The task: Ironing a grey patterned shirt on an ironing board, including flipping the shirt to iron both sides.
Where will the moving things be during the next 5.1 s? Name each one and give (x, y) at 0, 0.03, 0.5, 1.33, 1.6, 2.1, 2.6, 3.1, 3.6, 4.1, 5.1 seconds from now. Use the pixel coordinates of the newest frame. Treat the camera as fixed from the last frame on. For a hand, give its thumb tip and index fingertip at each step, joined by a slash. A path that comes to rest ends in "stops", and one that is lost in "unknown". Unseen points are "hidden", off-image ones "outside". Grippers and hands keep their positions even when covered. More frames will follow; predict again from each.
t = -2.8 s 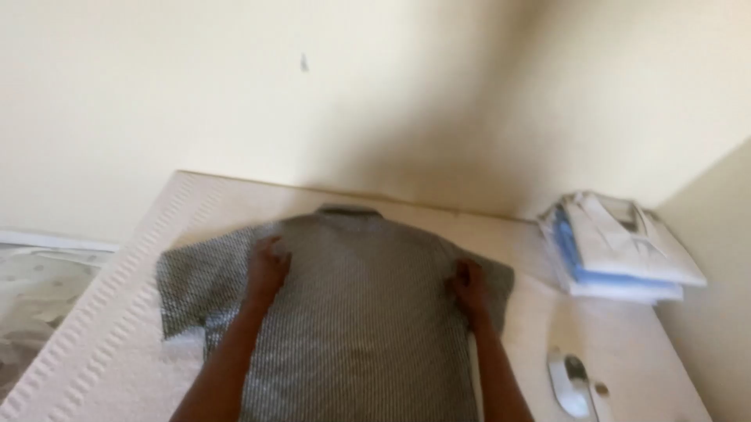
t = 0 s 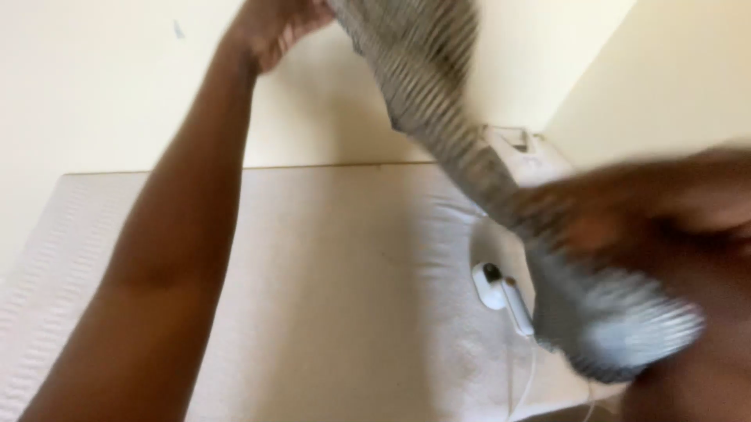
grey patterned shirt: (458, 147) (436, 173) (384, 287) (297, 304) (273, 312) (273, 312) (273, 321) (269, 331) (274, 318) (279, 317) (223, 274)
left hand: outside (308, 4)/outside (245, 163)/(252, 165) (107, 228)/(115, 221) (66, 240)/(73, 225) outside outside outside outside (70, 289)/(53, 290) (83, 287)/(71, 270)
right hand: (529, 268)/(470, 236) (493, 289)/(438, 255) (218, 408)/(195, 395) unknown

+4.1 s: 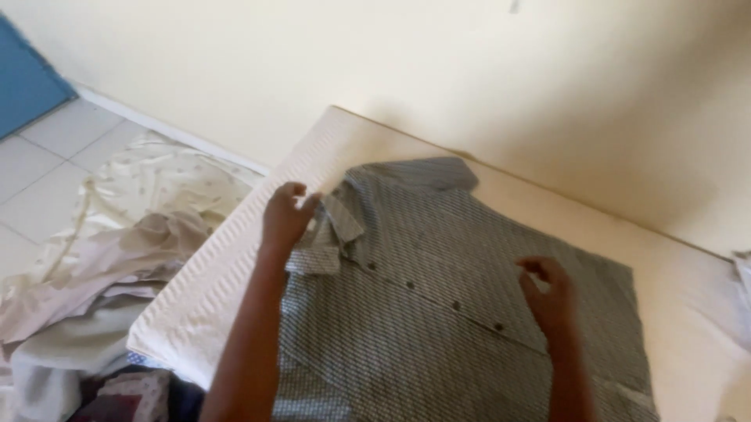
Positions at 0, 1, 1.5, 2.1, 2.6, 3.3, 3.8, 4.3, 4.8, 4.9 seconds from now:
grey patterned shirt: (446, 314) (425, 246) (416, 235) (414, 230) (406, 231) (410, 234) (424, 257) (443, 290) (433, 306) (433, 306)
left hand: (318, 197)/(304, 191) (322, 199)/(318, 181) (317, 198)/(314, 186) (317, 200)/(316, 188) (314, 200)/(311, 189) (312, 199)/(311, 188) (313, 193)/(299, 175) (397, 161)/(388, 159) (474, 249)/(464, 216) (458, 264)/(454, 233)
right hand: (521, 276)/(520, 263) (368, 178)/(347, 161) (424, 169)/(424, 163) (433, 164)/(448, 161) (437, 137)/(443, 139) (437, 158)/(448, 168) (524, 197)/(535, 193) (607, 272)/(613, 264) (499, 279)/(520, 247) (492, 279)/(517, 250)

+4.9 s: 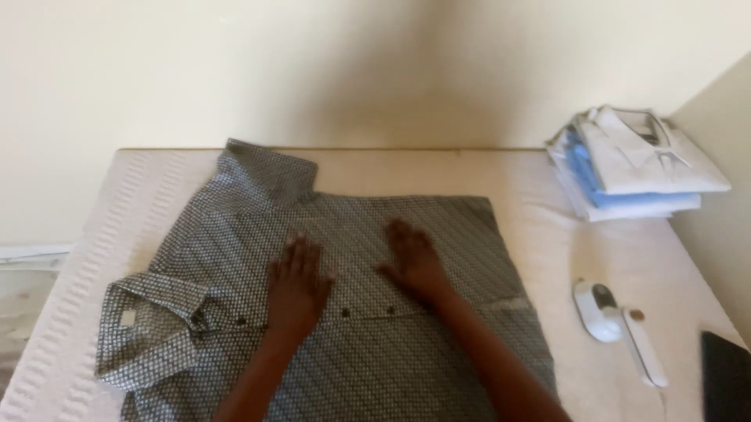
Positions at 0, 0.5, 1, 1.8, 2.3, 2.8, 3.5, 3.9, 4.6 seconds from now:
grey patterned shirt: (344, 302) (344, 302) (344, 302) (353, 319) (354, 304) (358, 299) (350, 316) (352, 317) (336, 332)
left hand: (333, 274)/(317, 243) (360, 357)/(346, 319) outside outside outside/(68, 409) (134, 368)/(156, 354) (88, 374)/(98, 370) outside outside/(340, 380)
right hand: (375, 268)/(386, 226) (383, 342)/(404, 291) (518, 392)/(551, 360) outside outside outside outside outside outside/(390, 388)

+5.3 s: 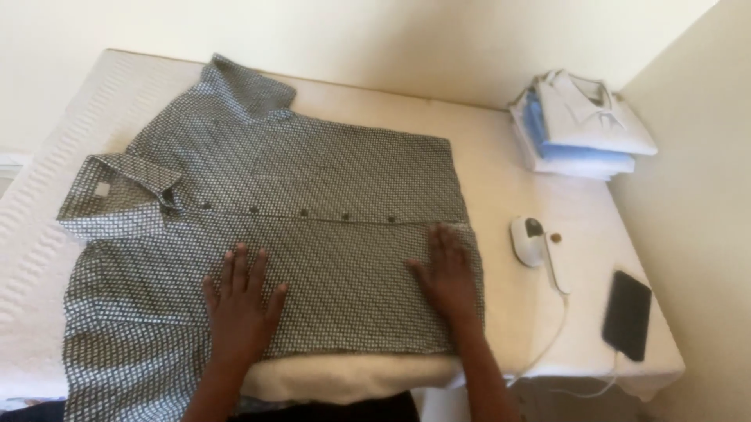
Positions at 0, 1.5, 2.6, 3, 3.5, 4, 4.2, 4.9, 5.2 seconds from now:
small white handheld iron: (539, 247) (539, 247) (426, 327) (401, 307) (440, 262) (429, 294) (429, 339) (378, 332) (362, 307)
left hand: (284, 287)/(261, 249) (373, 297)/(353, 257) (359, 306)/(355, 271) (348, 303)/(340, 266) (350, 306)/(342, 266) (350, 306)/(340, 266) (349, 306)/(339, 267) (235, 289)/(217, 266) (101, 315)/(46, 311)
right hand: (410, 263)/(435, 228) (514, 265)/(540, 250) (423, 344)/(431, 309) (401, 328)/(404, 290) (435, 275)/(447, 247) (420, 311)/(434, 278) (433, 359)/(426, 319) (386, 359)/(369, 320) (371, 332)/(356, 294)

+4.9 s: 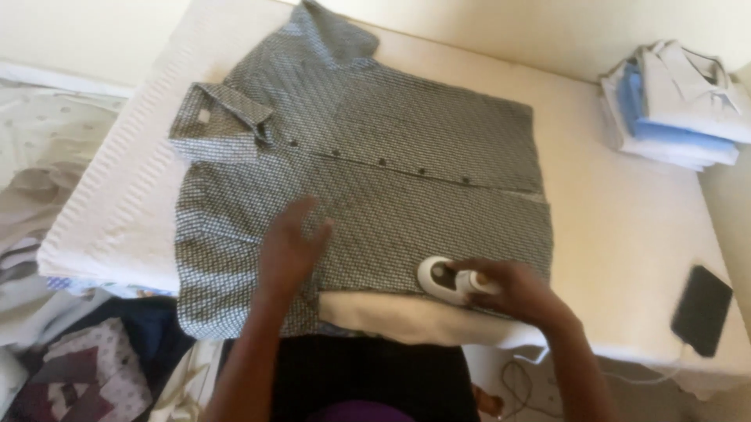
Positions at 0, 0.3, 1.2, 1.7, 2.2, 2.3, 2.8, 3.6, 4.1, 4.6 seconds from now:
small white handheld iron: (453, 281) (436, 257) (338, 256) (284, 226) (221, 197) (214, 184) (217, 230) (278, 156) (354, 207) (366, 168)
left hand: (327, 222)/(311, 200) (207, 230)/(165, 219) (187, 206)/(186, 210) (178, 206)/(184, 210) (178, 215)/(175, 227) (185, 219)/(178, 229) (173, 224)/(178, 229) (169, 221)/(167, 224) (316, 171)/(312, 145) (306, 165)/(298, 140)
right hand: (466, 303)/(451, 266) (451, 278)/(438, 242) (350, 276)/(334, 242) (297, 243)/(281, 213) (237, 215)/(222, 183) (233, 202)/(218, 168) (233, 251)/(218, 220) (285, 173)/(280, 141) (364, 224)/(353, 194) (370, 183)/(370, 154)

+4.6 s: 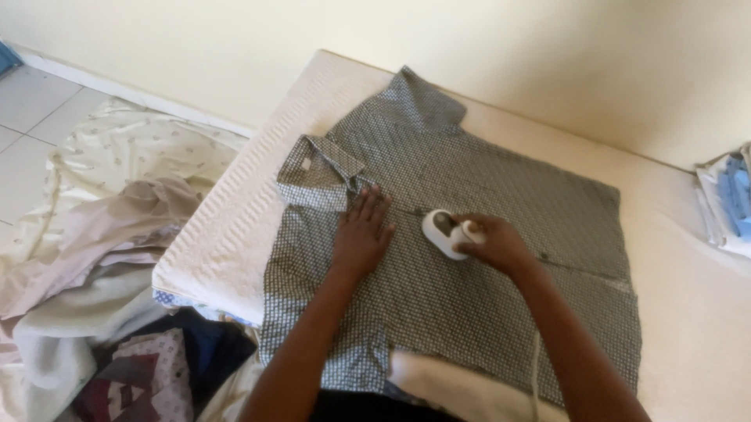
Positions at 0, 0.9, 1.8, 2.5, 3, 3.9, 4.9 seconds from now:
small white handheld iron: (452, 233) (507, 259) (555, 282) (598, 355) (615, 291) (614, 363) (558, 359)
left hand: (394, 223)/(389, 197) (397, 224)/(392, 198) (399, 225)/(394, 199) (402, 228)/(395, 201) (402, 228)/(395, 201) (400, 229)/(395, 202) (425, 286)/(416, 252)
right hand: (454, 249)/(456, 220) (515, 276)/(510, 245) (564, 300)/(559, 266) (609, 377)/(597, 337) (614, 310)/(616, 273) (622, 390)/(615, 347) (569, 385)/(558, 342)

